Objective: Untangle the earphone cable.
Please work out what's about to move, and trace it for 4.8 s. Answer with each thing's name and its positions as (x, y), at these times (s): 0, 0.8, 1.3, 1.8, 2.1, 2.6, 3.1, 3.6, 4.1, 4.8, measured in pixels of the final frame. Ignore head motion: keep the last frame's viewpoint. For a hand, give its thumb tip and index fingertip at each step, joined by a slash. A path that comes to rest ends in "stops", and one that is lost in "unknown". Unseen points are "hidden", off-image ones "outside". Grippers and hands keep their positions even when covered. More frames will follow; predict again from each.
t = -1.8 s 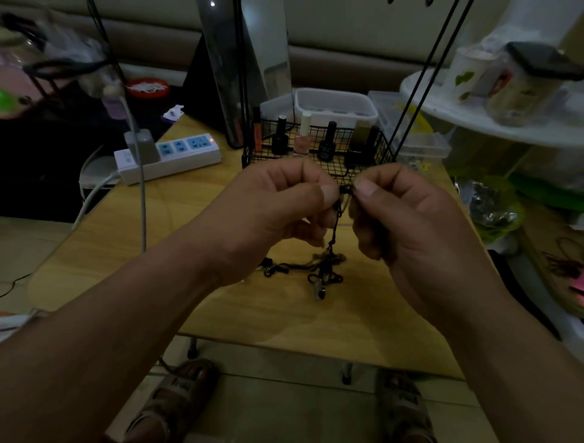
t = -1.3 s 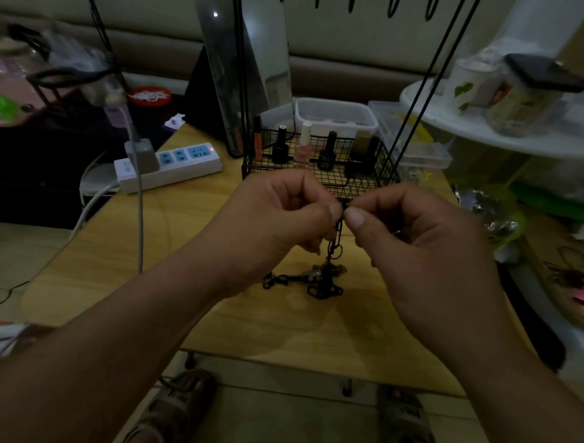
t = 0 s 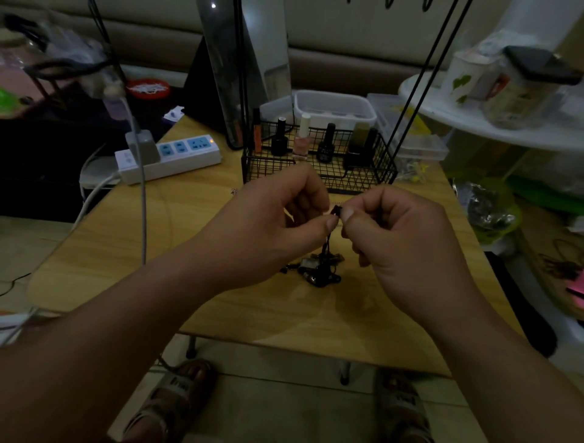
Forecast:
black cord with metal pendant: (329, 237) (318, 252) (320, 246) (313, 260) (318, 257) (318, 251) (322, 243) (319, 239) (318, 236) (321, 233)
left hand: (330, 224)/(324, 216) (321, 229)/(321, 230) (317, 224)/(319, 229) (317, 236)/(311, 237) (322, 234)/(315, 240) (317, 233)/(311, 234) (325, 224)/(321, 224) (319, 215)/(317, 217) (324, 200)/(325, 204) (332, 199)/(331, 206)
right hand: (343, 211)/(343, 218) (325, 229)/(330, 232) (328, 222)/(326, 231) (319, 235)/(323, 238) (325, 232)/(325, 235) (324, 231)/(321, 235) (330, 215)/(323, 226) (331, 209)/(326, 218) (335, 200)/(333, 209) (342, 200)/(337, 208)

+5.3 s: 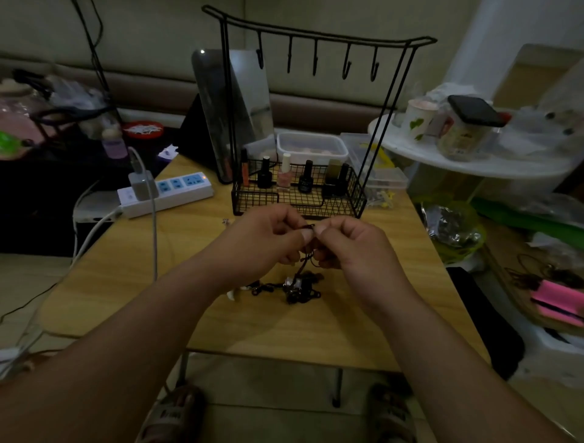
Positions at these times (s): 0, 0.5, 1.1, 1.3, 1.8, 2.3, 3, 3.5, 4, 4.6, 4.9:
black cord with metal pendant: (306, 256) (302, 236) (305, 255) (300, 232) (292, 243) (288, 235) (310, 230) (315, 222) (308, 226) (290, 232) (279, 235)
left hand: (306, 233)/(306, 235) (288, 207)/(295, 217) (306, 241)/(303, 252) (283, 198)/(291, 213) (288, 233)/(290, 232) (282, 211)/(301, 225) (291, 229)/(299, 217) (285, 229)/(286, 235) (278, 217)/(279, 225) (283, 220)/(295, 209) (283, 211)/(294, 189)
right hand: (318, 226)/(312, 233) (325, 226)/(318, 233) (314, 238)/(311, 246) (315, 243)/(315, 252) (325, 238)/(320, 247) (317, 245)/(312, 248) (357, 199)/(342, 211) (393, 189)/(363, 188) (412, 185)/(399, 205) (318, 212)/(319, 216) (288, 244)/(284, 240)

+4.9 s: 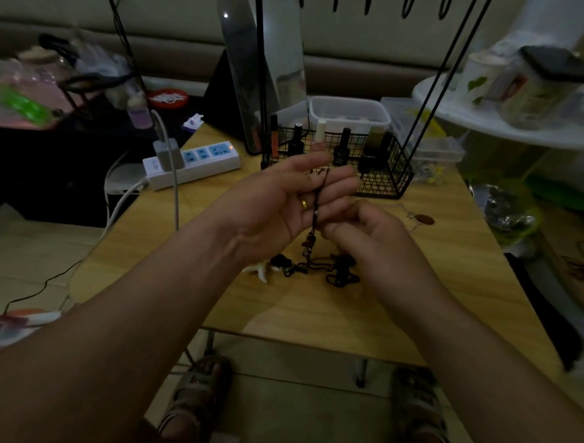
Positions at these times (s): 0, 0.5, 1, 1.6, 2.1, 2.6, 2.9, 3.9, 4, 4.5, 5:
black cord with metal pendant: (316, 212) (322, 195) (323, 204) (333, 215) (330, 226) (333, 223) (336, 222) (335, 232) (335, 239) (333, 234) (333, 242)
left hand: (322, 183)/(334, 159) (322, 173)/(336, 149) (317, 174)/(329, 150) (329, 203)/(327, 201) (328, 206)/(335, 208) (329, 202)/(337, 211) (335, 206)/(336, 208) (331, 215)/(331, 220) (331, 222)/(330, 226) (328, 212)/(329, 219) (326, 230)/(325, 233)
right hand: (327, 222)/(322, 217) (326, 202)/(317, 220) (330, 218)/(321, 219) (347, 203)/(339, 210) (346, 206)/(343, 214) (341, 208)/(344, 209) (347, 207)/(351, 209) (341, 222)/(344, 217) (343, 225)/(343, 220) (345, 216)/(344, 214) (340, 231)/(338, 229)

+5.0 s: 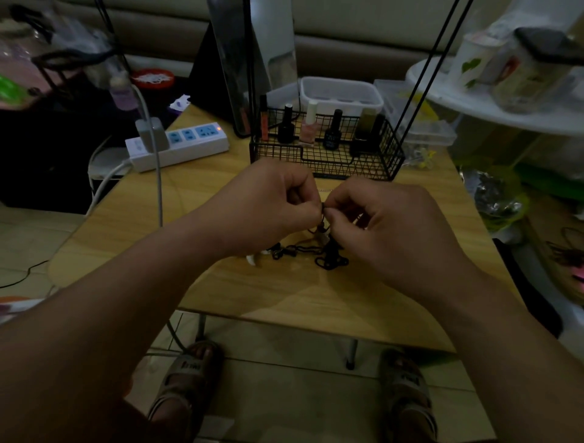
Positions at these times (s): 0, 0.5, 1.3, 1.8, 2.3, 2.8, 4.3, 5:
left hand: (315, 211)/(314, 214) (311, 197)/(312, 203) (312, 198)/(315, 205) (313, 210)/(312, 216) (322, 201)/(322, 207) (310, 202)/(307, 209) (311, 204)/(306, 213) (319, 200)/(318, 210)
right hand: (329, 212)/(327, 210) (339, 200)/(337, 194) (332, 200)/(332, 203) (326, 213)/(324, 209) (332, 204)/(332, 205) (329, 201)/(328, 200) (320, 204)/(321, 205) (332, 194)/(327, 197)

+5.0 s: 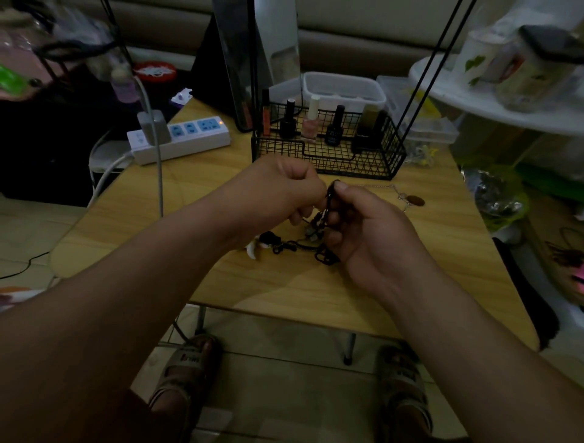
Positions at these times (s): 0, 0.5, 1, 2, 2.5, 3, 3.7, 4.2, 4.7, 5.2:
black cord with metal pendant: (325, 212) (326, 210) (315, 210) (326, 207) (331, 207) (324, 200) (331, 207) (327, 211) (339, 211) (340, 217)
left hand: (320, 195)/(319, 205) (320, 200)/(321, 208) (314, 192)/(314, 201) (316, 201)/(316, 210) (317, 203)/(313, 213) (312, 190)/(309, 200) (318, 198)/(324, 208) (326, 195)/(324, 212) (336, 210)/(326, 212) (331, 210)/(332, 209)
right hand: (333, 189)/(328, 192) (337, 184)/(329, 196) (331, 201)/(327, 173) (346, 188)/(355, 211) (375, 165)/(369, 187) (350, 169)/(347, 210) (339, 191)/(338, 204) (338, 200)/(336, 208) (344, 189)/(345, 195) (344, 198)/(342, 200)

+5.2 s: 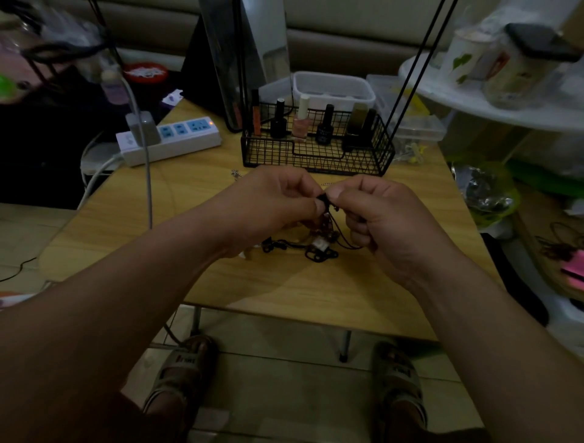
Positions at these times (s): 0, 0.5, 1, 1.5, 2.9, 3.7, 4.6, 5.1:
black cord with metal pendant: (328, 215) (334, 199) (327, 212) (338, 206) (344, 196) (331, 199) (344, 197) (348, 205)
left hand: (320, 209)/(321, 207) (321, 188)/(315, 190) (324, 209)/(318, 205) (321, 204)/(330, 194) (339, 196)/(328, 174) (314, 190)/(328, 160) (332, 204)/(328, 186) (336, 205)/(334, 205)
right hand: (331, 196)/(329, 198) (347, 179)/(347, 180) (335, 184)/(335, 199) (351, 182)/(347, 194) (356, 170)/(350, 180) (341, 193)/(346, 210) (363, 184)/(345, 196) (363, 188)/(360, 204)

